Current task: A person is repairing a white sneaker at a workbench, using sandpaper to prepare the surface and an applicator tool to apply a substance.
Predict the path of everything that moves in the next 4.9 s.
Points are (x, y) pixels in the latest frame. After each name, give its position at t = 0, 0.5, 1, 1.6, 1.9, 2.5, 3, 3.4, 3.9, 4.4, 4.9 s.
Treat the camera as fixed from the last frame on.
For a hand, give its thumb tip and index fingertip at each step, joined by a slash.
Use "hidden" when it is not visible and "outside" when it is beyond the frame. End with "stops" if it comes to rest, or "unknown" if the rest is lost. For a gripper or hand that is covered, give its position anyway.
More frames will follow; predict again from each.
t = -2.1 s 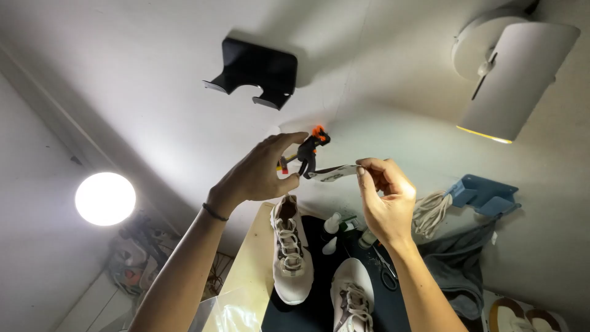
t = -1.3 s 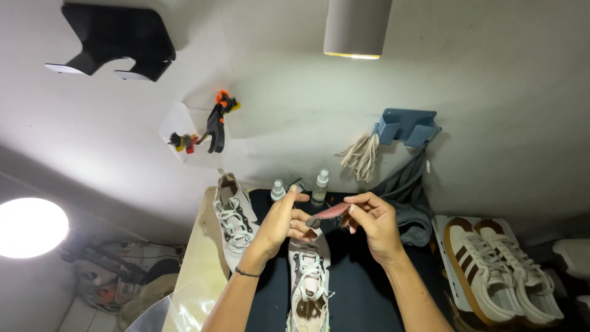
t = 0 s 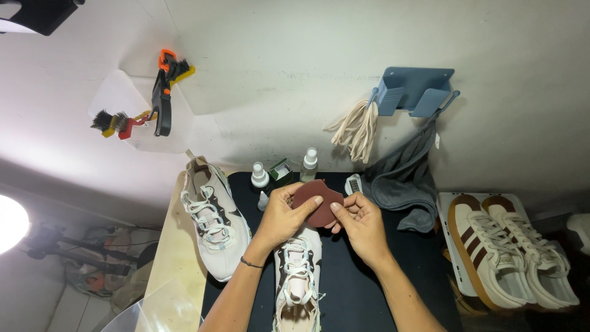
reddish-brown sandpaper disc: (317, 203) (309, 197) (303, 202) (299, 201) (295, 200) (298, 205) stops
black-handled scissors: hidden (342, 206) (336, 213) (339, 207) (334, 216) (332, 221) stops
left hand: (323, 196)/(323, 193) (312, 193)/(311, 193) (306, 196)/(302, 196) (312, 195)/(306, 190) (307, 193)/(303, 188) (311, 201)/(305, 195) (310, 195)/(305, 196) stops
right hand: (333, 204)/(334, 209) (343, 207)/(346, 209) (338, 224)/(349, 220) (337, 221)/(340, 215) (331, 232)/(334, 229) (325, 239)/(332, 233) (321, 238)/(331, 233) (322, 237)/(333, 233) (322, 234)/(334, 232) stops

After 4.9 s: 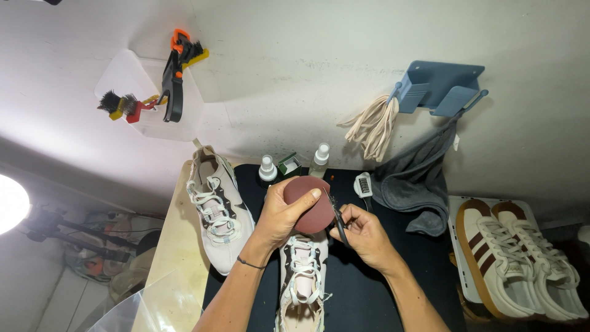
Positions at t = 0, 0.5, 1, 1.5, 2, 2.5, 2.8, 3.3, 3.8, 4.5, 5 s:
reddish-brown sandpaper disc: (309, 205) (309, 207) (309, 210) (310, 211) (310, 213) (310, 214) (310, 214) (307, 210) (310, 210) (318, 215) (313, 200)
black-handled scissors: (337, 217) (338, 217) (337, 221) (337, 221) (336, 221) (335, 221) (335, 221) (336, 230) (344, 215) hidden hidden
left hand: (324, 190)/(320, 190) (325, 192)/(321, 192) (323, 186)/(323, 191) (325, 187)/(325, 192) (323, 190)/(325, 194) (323, 192)/(321, 202) (323, 192)/(317, 205) (316, 188)/(310, 199) (325, 190)/(324, 193) (334, 201)/(336, 197) (313, 181)/(317, 189)
right hand: (327, 230)/(340, 229) (329, 229)/(340, 229) (326, 232)/(338, 230) (326, 232)/(339, 230) (325, 232)/(338, 228) (324, 231)/(338, 230) (324, 231)/(338, 231) (330, 242)/(340, 241) (340, 228)/(354, 229) (341, 201)/(341, 192) (337, 201)/(337, 196)

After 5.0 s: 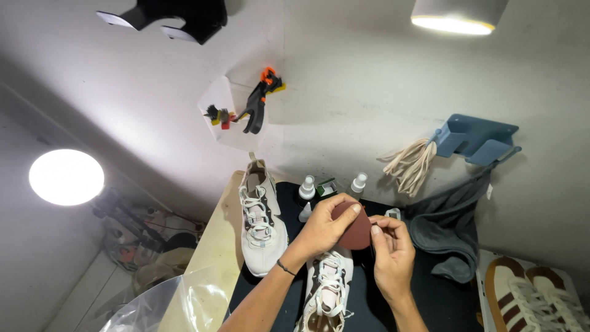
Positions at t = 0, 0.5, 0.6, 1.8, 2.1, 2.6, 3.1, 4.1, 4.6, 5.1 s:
reddish-brown sandpaper disc: (352, 226) (340, 217) (325, 206) (247, 119) stops
small sandpaper piece: (373, 224) (363, 211) (363, 208) (343, 201) (367, 214) (370, 233) (359, 221) (366, 226) (362, 237) (367, 238)
white sneaker: (327, 293) (327, 293) (327, 293) (327, 293) (327, 293) (327, 293) (327, 293) (327, 293) (333, 295) (355, 310)
left hand: (360, 206)/(361, 213) (336, 214)/(333, 212) (314, 204)/(312, 203) (225, 125)/(228, 112) (222, 222)/(214, 211) (239, 228)/(237, 215) (244, 222)/(241, 212) (233, 213)/(238, 201) (320, 259)/(318, 255) (338, 253)/(336, 240)
right hand: (376, 229)/(377, 225) (369, 214)/(369, 213) (369, 210)/(370, 209) (349, 205)/(349, 201) (372, 218)/(375, 216) (374, 236)/(374, 234) (363, 223)/(363, 223) (371, 228)/(371, 227) (364, 242)/(365, 240) (370, 242)/(372, 240)

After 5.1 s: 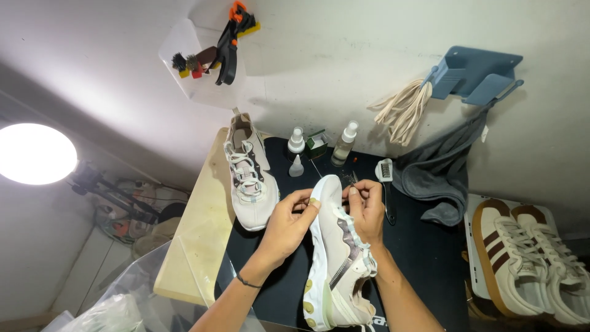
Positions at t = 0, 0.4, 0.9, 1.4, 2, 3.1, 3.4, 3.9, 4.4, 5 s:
small sandpaper piece: (351, 186) (363, 183) (384, 174) (354, 188) (404, 184) (363, 264) (362, 265) (360, 249) (355, 253) (364, 247)
white sneaker: (337, 255) (350, 255) (321, 249) (316, 267) (320, 230) (334, 212) (337, 213) (332, 213) stops
left hand: (319, 202)/(318, 191) (339, 194)/(341, 176) (334, 200)/(349, 190) (356, 214)/(355, 212) (345, 248)/(346, 230) (364, 264)/(335, 217) (362, 261)/(335, 217) (342, 253)/(333, 227) (345, 259)/(328, 222) (333, 252)/(320, 209)
right hand: (354, 190)/(355, 188) (366, 187)/(368, 185) (387, 177)/(387, 175) (359, 193)/(358, 190) (407, 188)/(407, 187) (365, 272)/(369, 268) (364, 273)/(369, 270) (362, 256)/(365, 253) (359, 259)/(361, 257) (366, 255)/(364, 250)

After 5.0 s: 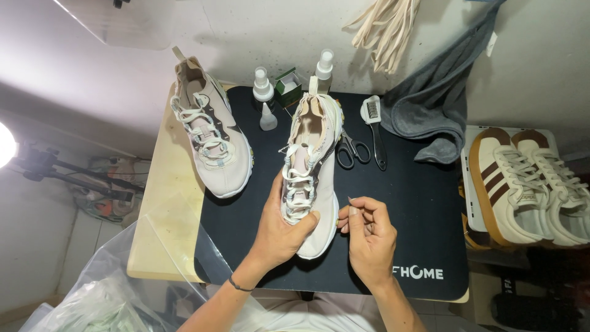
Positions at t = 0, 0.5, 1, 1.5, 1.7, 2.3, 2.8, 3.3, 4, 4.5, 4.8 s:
small sandpaper piece: (350, 201) (338, 214) (344, 220) (336, 227) (338, 212) (349, 211) (330, 207) (320, 209) (318, 212) (321, 209) (322, 203)
left hand: (315, 213)/(297, 164) (314, 213)/(293, 163) (339, 216)/(302, 171) (329, 204)/(306, 177) (328, 204)/(305, 179) (327, 207)/(298, 169) (314, 203)/(286, 165) stops
right hand: (353, 210)/(351, 204) (327, 219)/(328, 204) (327, 223)/(333, 219) (322, 227)/(331, 220) (339, 217)/(331, 209) (352, 217)/(351, 213) (334, 213)/(333, 211) (329, 217)/(324, 210) (322, 212)/(317, 213) (332, 208)/(325, 212) (330, 200)/(326, 204)

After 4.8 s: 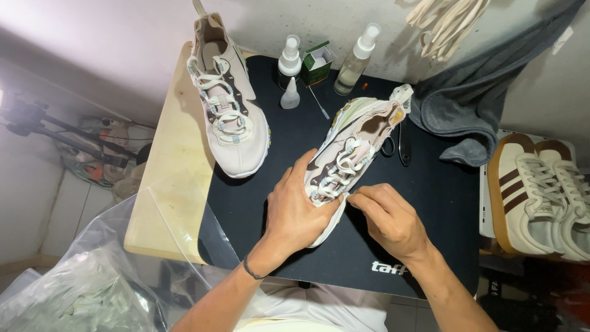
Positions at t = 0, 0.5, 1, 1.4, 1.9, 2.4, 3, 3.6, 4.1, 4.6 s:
small sandpaper piece: (347, 196) (343, 197) (344, 200) (343, 204) (345, 206) (342, 212) (346, 202) (344, 209) (346, 205) (339, 221)
left hand: (340, 199)/(315, 150) (339, 200)/(315, 150) (339, 201)/(316, 152) (339, 199)/(317, 151) (342, 199)/(324, 151) stops
right hand: (356, 195)/(351, 199) (347, 199)/(345, 202) (348, 200)/(345, 205) (352, 207)/(343, 206) (358, 208)/(344, 208) (355, 216)/(342, 214) (356, 216)/(344, 204) (347, 222)/(344, 211) (364, 212)/(348, 207) (355, 224)/(339, 225)

